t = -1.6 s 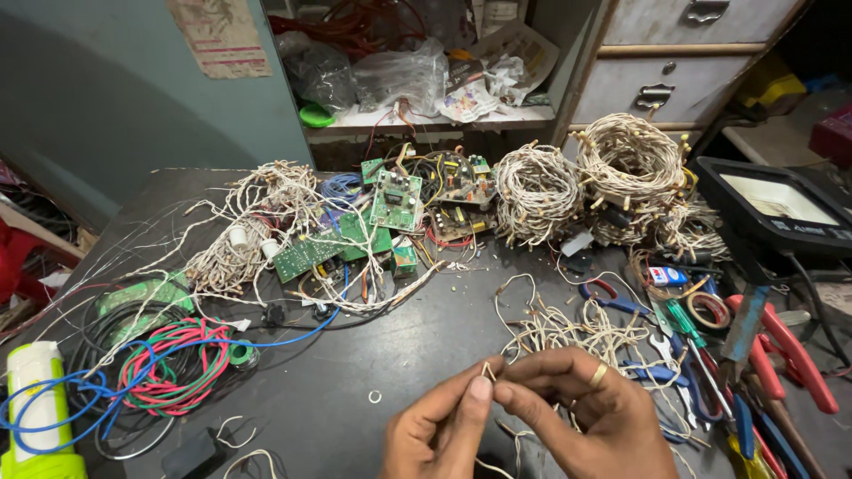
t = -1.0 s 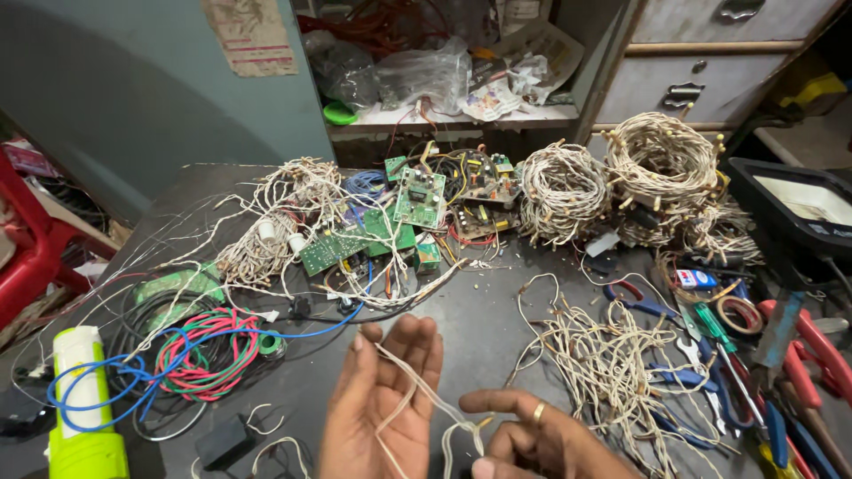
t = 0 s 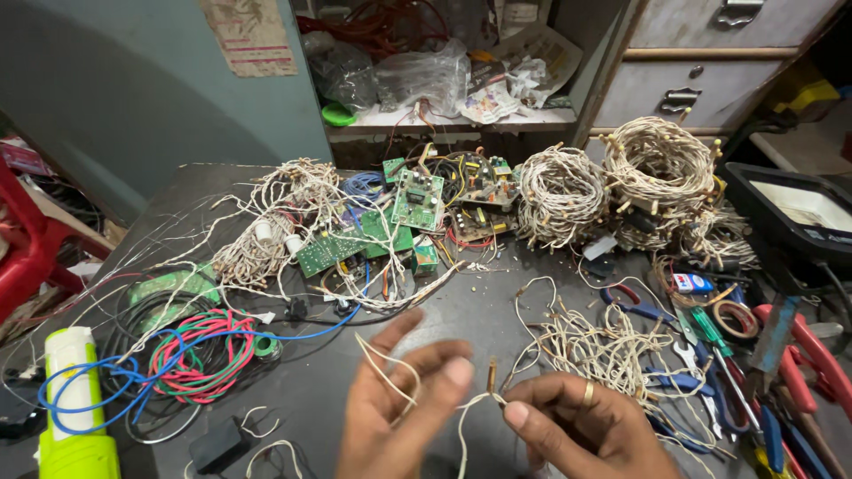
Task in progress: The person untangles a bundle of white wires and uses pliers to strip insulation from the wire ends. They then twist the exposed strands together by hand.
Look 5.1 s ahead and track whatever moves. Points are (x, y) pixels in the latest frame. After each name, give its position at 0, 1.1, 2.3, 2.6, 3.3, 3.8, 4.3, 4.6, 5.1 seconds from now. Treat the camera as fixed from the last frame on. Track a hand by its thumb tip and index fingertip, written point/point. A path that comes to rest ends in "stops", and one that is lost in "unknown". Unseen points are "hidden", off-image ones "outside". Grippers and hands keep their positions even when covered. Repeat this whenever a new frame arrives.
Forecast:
tangled white string-light wire: (479, 398) (530, 410) (525, 404) (530, 412) (527, 414) (530, 407) (530, 407) (521, 400) (516, 392)
left hand: (453, 371)/(419, 323) (516, 415)/(486, 344) (504, 410)/(509, 400) (518, 417)/(515, 383) (518, 415)/(497, 354) (519, 411)/(508, 360) (511, 415)/(510, 380) (503, 407)/(514, 374) (503, 395)/(504, 377)
right hand: (515, 419)/(511, 399) (550, 388)/(528, 395) (543, 398)/(525, 393) (551, 387)/(535, 395) (540, 403)/(540, 401) (556, 381)/(543, 391) (558, 378)/(546, 382) (563, 386)/(540, 377) (546, 396)/(535, 377)

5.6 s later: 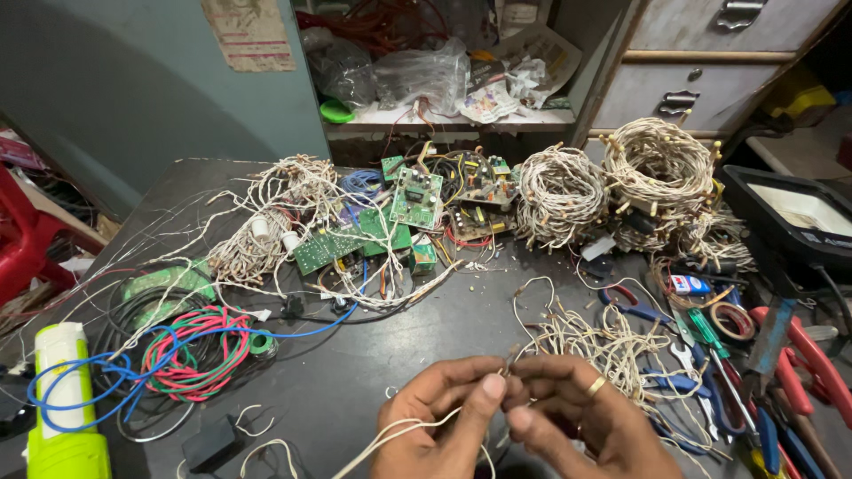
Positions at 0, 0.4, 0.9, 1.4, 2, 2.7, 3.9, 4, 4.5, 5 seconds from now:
tangled white string-light wire: (505, 383) (486, 399) (501, 397) (500, 394) (496, 402) (507, 410) (533, 415) (538, 420) (532, 415) (529, 410)
left hand: (496, 385)/(497, 362) (482, 378)/(482, 363) (483, 382)/(488, 368) (475, 375)/(481, 370) (472, 370)/(473, 360) (484, 377)/(482, 362) (527, 420)/(522, 409) (531, 422)/(528, 408) (521, 418)/(514, 409) (514, 411)/(509, 406)
right hand: (524, 421)/(519, 377) (510, 436)/(522, 390) (527, 415)/(524, 399) (551, 388)/(533, 385) (531, 410)/(523, 395) (521, 423)/(518, 419) (546, 395)/(532, 385) (547, 388)/(530, 375) (549, 380)/(532, 378) (554, 377)/(531, 381)

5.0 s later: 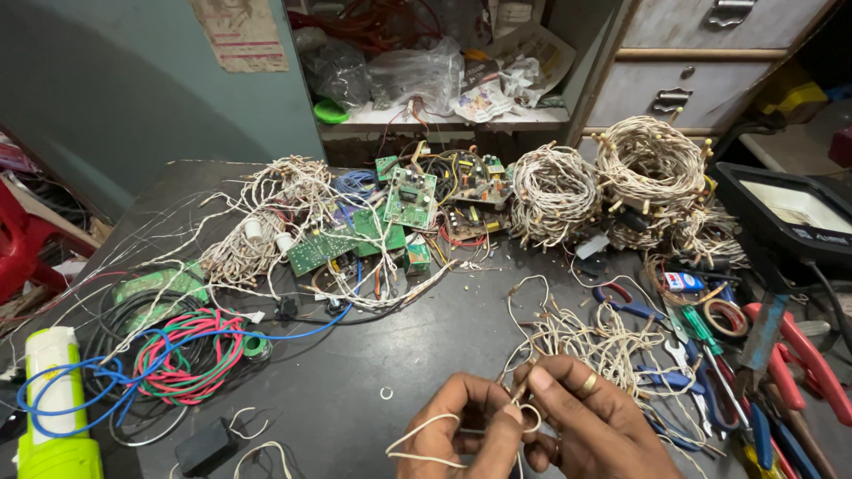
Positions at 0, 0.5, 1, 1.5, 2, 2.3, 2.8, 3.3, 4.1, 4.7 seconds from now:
tangled white string-light wire: (523, 408) (528, 421) (513, 411) (491, 401) (506, 400) (511, 404) (509, 397) (520, 396) (507, 397) (507, 401)
left hand: (508, 410)/(503, 405) (515, 423)/(514, 421) (503, 399)/(494, 395) (465, 367)/(478, 361) (493, 390)/(494, 380) (504, 400)/(496, 381) (493, 389)/(493, 388) (503, 398)/(508, 379) (495, 384)/(488, 384) (494, 390)/(488, 377)
right hand: (549, 376)/(526, 380) (545, 376)/(528, 376) (523, 400)/(517, 392) (524, 399)/(515, 387) (534, 394)/(523, 366) (537, 407)/(520, 387) (540, 390)/(527, 371) (553, 381)/(542, 364) (530, 399)/(520, 381) (533, 404)/(526, 383)

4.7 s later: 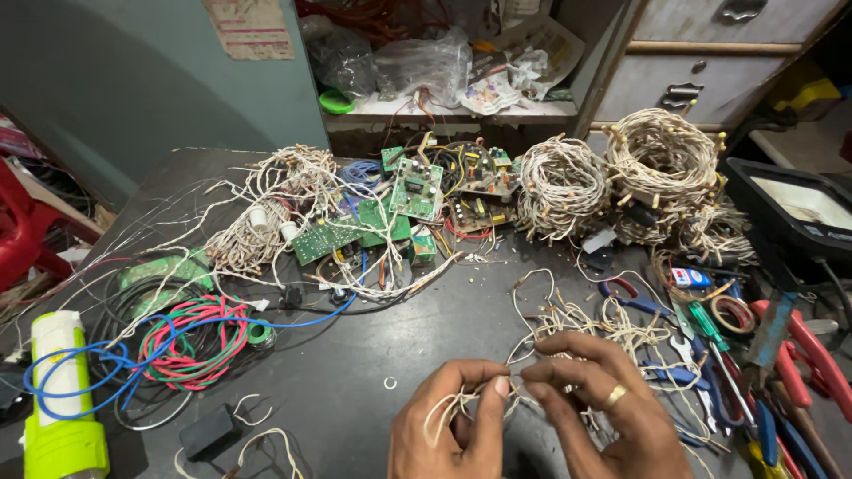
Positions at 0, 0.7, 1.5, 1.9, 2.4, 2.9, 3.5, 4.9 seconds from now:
tangled white string-light wire: (513, 391) (516, 398) (516, 392) (520, 398) (516, 396) (512, 395) (504, 404) (442, 394)
blue-handled cutting pliers: (777, 424) (777, 424) (777, 424) (777, 424) (777, 424) (777, 424) (777, 424) (560, 381)
left hand: (500, 381)/(494, 368) (510, 386)/(508, 364) (506, 386)/(509, 361) (511, 386)/(506, 370) (508, 391)/(503, 380) (500, 387)/(497, 379) (493, 389)/(481, 387) (469, 357)/(466, 351)
right hand: (539, 395)/(533, 374) (537, 385)/(527, 367) (543, 389)/(535, 357) (555, 378)/(542, 353) (532, 393)/(525, 372) (529, 403)/(520, 373) (519, 408)/(512, 381) (570, 376)/(559, 369)

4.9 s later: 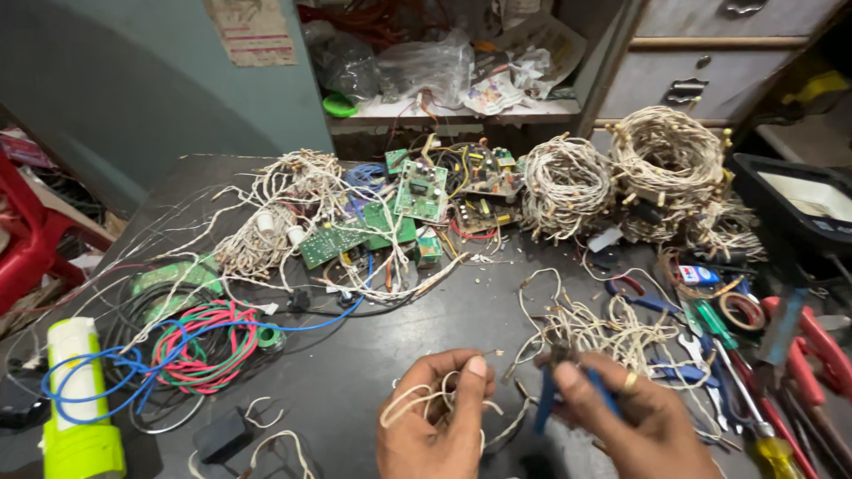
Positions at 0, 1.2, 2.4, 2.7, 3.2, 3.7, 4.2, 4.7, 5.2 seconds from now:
tangled white string-light wire: (450, 397) (478, 399) (459, 399) (505, 397) (521, 396) (525, 400) (532, 392) (522, 397) (521, 402)
blue-handled cutting pliers: (567, 382) (547, 410) (799, 439) stops
left hand: (475, 360)/(472, 353) (509, 373)/(500, 367) (482, 367)/(479, 361) (491, 374)/(488, 359) (510, 379)/(503, 370) (513, 389)/(510, 375) (515, 392)/(512, 375) (520, 402)/(505, 374) (525, 411)/(513, 381)
right hand: (577, 377)/(566, 370) (523, 399)/(521, 376) (571, 438)/(566, 399) (535, 411)/(527, 386) (553, 393)/(539, 376) (548, 397)/(529, 373) (558, 395)/(548, 373) (545, 409)/(536, 381) (540, 411)/(531, 393)

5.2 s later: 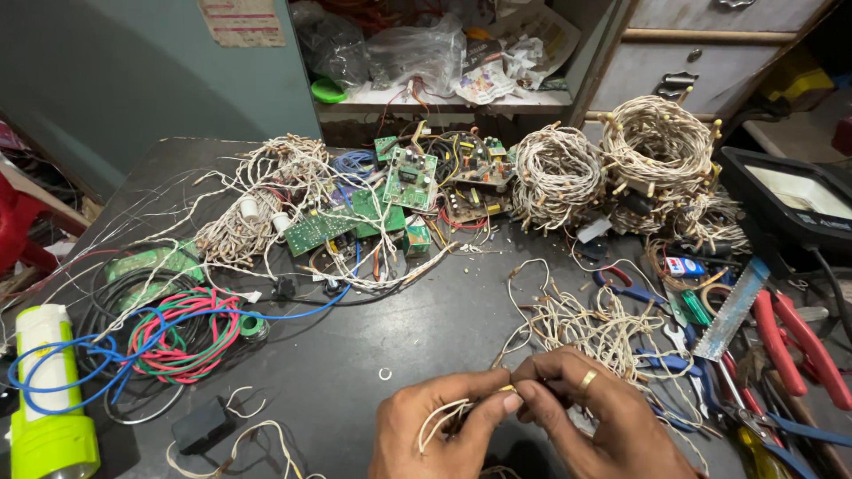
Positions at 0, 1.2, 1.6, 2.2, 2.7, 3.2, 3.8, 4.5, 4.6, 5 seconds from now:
tangled white string-light wire: (507, 390) (515, 382) (516, 380) (515, 380) (516, 386) (522, 386) (443, 385) (435, 368) (432, 370) (437, 376)
blue-handled cutting pliers: (780, 430) (780, 430) (780, 430) (780, 430) (780, 430) (780, 430) (786, 428) (700, 330) (606, 354) (513, 400)
left hand: (511, 398)/(500, 369) (509, 390)/(504, 365) (507, 388)/(504, 361) (507, 388)/(507, 363) (510, 395)/(509, 369) (507, 391)/(505, 369) (483, 374)/(478, 353) (476, 353)/(470, 342) (475, 354)/(470, 342) (476, 361)/(471, 343)
right hand: (526, 399)/(518, 381) (543, 384)/(530, 361) (537, 388)/(525, 367) (536, 398)/(529, 369) (535, 398)/(534, 370) (537, 388)/(529, 374) (766, 459)/(763, 398) (705, 357)/(699, 329) (625, 392)/(585, 343) (539, 432)/(525, 377)

